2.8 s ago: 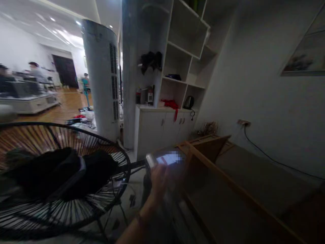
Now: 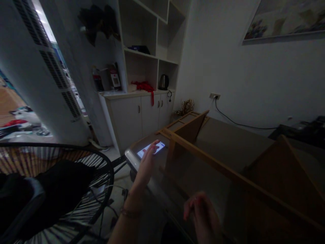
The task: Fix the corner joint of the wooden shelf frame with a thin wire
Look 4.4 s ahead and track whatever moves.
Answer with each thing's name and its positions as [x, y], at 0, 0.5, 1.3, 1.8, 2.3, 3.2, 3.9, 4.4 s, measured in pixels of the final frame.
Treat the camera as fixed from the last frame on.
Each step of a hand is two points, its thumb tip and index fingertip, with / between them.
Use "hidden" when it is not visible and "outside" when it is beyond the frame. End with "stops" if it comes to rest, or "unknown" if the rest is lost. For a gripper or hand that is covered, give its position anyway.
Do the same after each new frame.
wooden shelf frame: [239, 178] [239, 178] [239, 178] [300, 220] outside [321, 241] outside outside
left hand: [152, 146]/[159, 142] [197, 208]/[203, 212] unknown
right hand: [198, 199]/[188, 207] [214, 230]/[202, 219] unknown

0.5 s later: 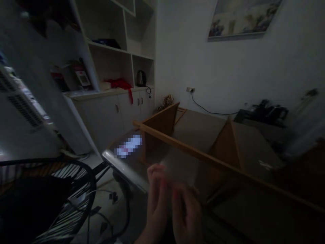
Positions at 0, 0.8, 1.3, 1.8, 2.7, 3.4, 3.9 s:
wooden shelf frame: [223, 166] [223, 166] [237, 172] [269, 190] [249, 182] [274, 192] [274, 192]
left hand: [161, 181]/[168, 183] outside outside outside outside unknown
right hand: [173, 192]/[165, 187] outside outside outside outside outside outside

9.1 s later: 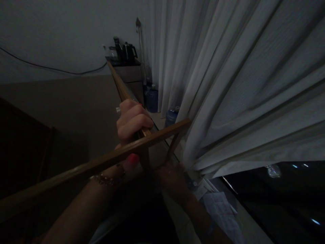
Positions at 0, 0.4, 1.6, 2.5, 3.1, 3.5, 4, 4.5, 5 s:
wooden shelf frame: [86, 169] [63, 177] [4, 204] [4, 205] [4, 203] stops
left hand: [150, 152]/[151, 136] [135, 155]/[149, 132] [143, 156]/[152, 135] [146, 153]/[152, 134] [144, 152]/[151, 133] stops
right hand: [154, 173]/[154, 174] [152, 171]/[153, 173] [170, 176]/[169, 162] [162, 189]/[159, 181] [163, 189]/[155, 189] [163, 186]/[155, 185] [165, 181]/[158, 181] [166, 180]/[158, 180] [165, 179]/[158, 178]

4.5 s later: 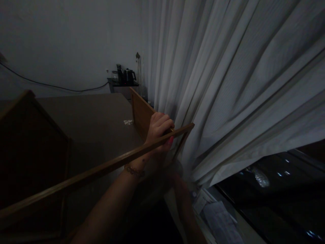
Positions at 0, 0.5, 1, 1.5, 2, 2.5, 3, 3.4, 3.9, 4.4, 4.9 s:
right hand: [176, 175]/[167, 179] [175, 175]/[167, 178] [174, 179]/[166, 180] [170, 183]/[163, 182] [175, 179]/[166, 177] [170, 182]/[170, 177] [169, 183]/[165, 188] [170, 186]/[168, 184] [169, 181]/[167, 187] [174, 182]/[174, 175] [173, 181]/[169, 178]

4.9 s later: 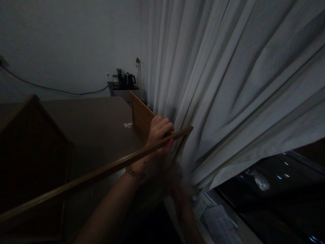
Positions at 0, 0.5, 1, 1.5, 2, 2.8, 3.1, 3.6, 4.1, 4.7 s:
right hand: [173, 183]/[169, 181] [171, 184]/[166, 180] [171, 185]/[166, 181] [166, 188]/[165, 184] [172, 185]/[168, 180] [171, 183]/[167, 184] [173, 182]/[171, 175] [171, 185]/[166, 179] [169, 188]/[163, 183] [165, 188]/[164, 185]

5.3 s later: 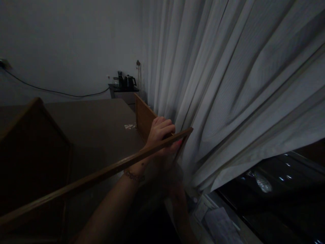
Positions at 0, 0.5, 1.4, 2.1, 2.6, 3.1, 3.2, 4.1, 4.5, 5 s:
wooden shelf frame: [97, 176] [98, 177] [98, 176] [98, 176] [98, 175] [99, 174] [100, 174] [99, 174] [100, 175] [104, 171]
right hand: [170, 186]/[168, 183] [172, 187]/[169, 184] [173, 184]/[166, 185] [172, 187]/[166, 193] [171, 187]/[166, 189] [171, 186]/[165, 188] [171, 186]/[165, 185] [169, 186]/[166, 182] stops

